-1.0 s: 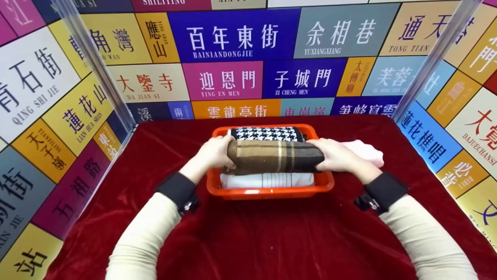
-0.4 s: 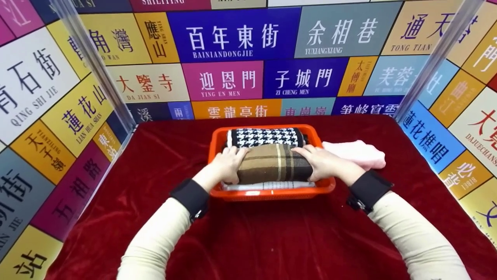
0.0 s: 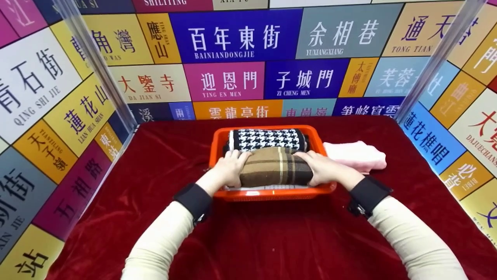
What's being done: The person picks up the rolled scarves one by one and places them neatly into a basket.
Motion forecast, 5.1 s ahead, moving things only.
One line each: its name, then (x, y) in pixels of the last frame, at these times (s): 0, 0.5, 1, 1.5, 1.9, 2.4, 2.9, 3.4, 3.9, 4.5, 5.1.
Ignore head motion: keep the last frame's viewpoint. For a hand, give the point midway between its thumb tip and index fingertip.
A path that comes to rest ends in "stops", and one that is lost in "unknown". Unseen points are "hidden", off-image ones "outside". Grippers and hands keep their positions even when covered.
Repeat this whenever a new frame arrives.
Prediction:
pink fringed rolled scarf: (355, 156) (355, 156) (355, 156) (355, 156) (355, 156) (354, 156) (359, 156) (372, 142) (353, 169) (282, 230) (275, 229)
left hand: (249, 164) (250, 165) (237, 163) (244, 224) (240, 236) (239, 238) (239, 233) (242, 234) (244, 234) (242, 214) (259, 214)
right hand: (306, 166) (306, 166) (329, 164) (364, 163) (351, 154) (348, 157) (358, 150) (379, 135) (365, 157) (278, 212) (274, 227)

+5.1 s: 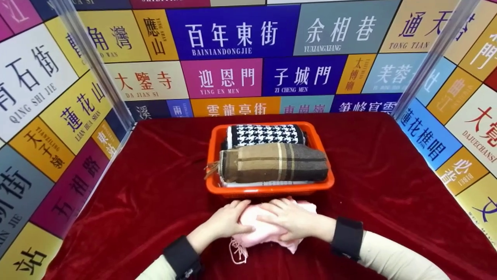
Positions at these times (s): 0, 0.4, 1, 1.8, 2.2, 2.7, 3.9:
pink fringed rolled scarf: (273, 224) (270, 224) (273, 225) (273, 225) (274, 223) (278, 192) (263, 139)
left hand: (257, 210) (258, 216) (257, 218) (256, 218) (255, 215) (258, 182) (249, 140)
right hand: (272, 223) (290, 214) (294, 213) (295, 211) (298, 210) (309, 178) (291, 134)

